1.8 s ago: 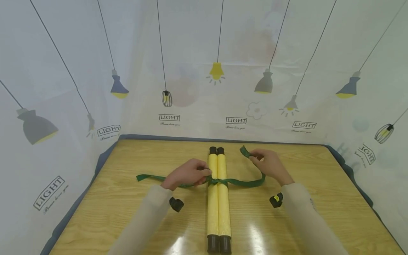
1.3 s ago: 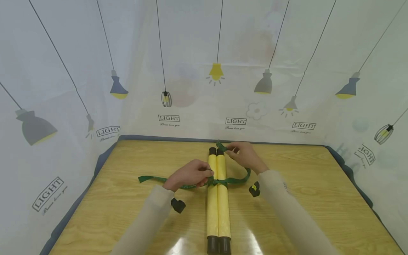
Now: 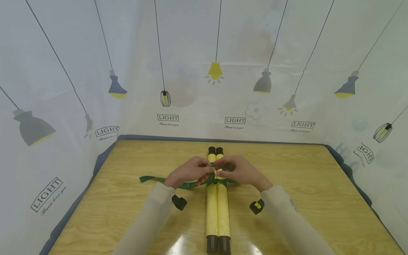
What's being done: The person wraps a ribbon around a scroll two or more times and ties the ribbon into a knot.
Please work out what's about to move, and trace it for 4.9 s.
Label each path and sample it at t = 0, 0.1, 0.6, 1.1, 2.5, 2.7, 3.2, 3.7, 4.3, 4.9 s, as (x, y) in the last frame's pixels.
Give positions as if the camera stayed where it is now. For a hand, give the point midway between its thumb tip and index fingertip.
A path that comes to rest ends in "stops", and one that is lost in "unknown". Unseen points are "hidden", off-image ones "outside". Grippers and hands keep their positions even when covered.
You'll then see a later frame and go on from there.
left hand: (212, 170) (213, 170) (211, 170) (204, 159) (199, 164) (197, 167) (202, 182) (222, 197) (219, 190) (216, 169)

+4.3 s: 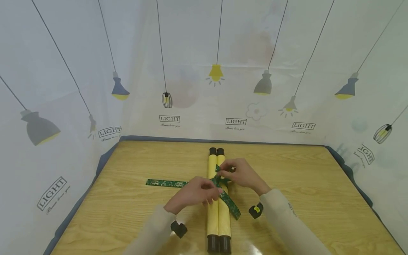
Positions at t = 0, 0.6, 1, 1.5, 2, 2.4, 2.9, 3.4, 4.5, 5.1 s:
left hand: (220, 190) (217, 169) (217, 170) (213, 166) (209, 165) (206, 165) (199, 164) (197, 167) (213, 176) (216, 182)
right hand: (218, 171) (217, 171) (216, 172) (222, 174) (226, 195) (232, 195) (248, 197) (258, 208) (233, 173) (219, 173)

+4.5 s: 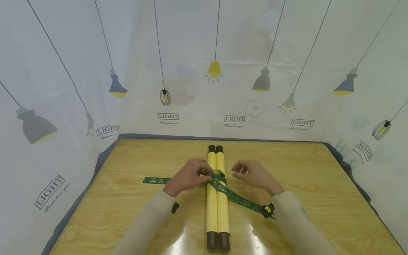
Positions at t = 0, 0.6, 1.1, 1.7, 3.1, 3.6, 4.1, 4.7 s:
left hand: (212, 174) (215, 180) (217, 175) (217, 171) (207, 169) (202, 168) (201, 167) (198, 170)
right hand: (232, 171) (217, 171) (219, 171) (220, 170) (222, 170) (227, 170) (241, 170) (247, 172)

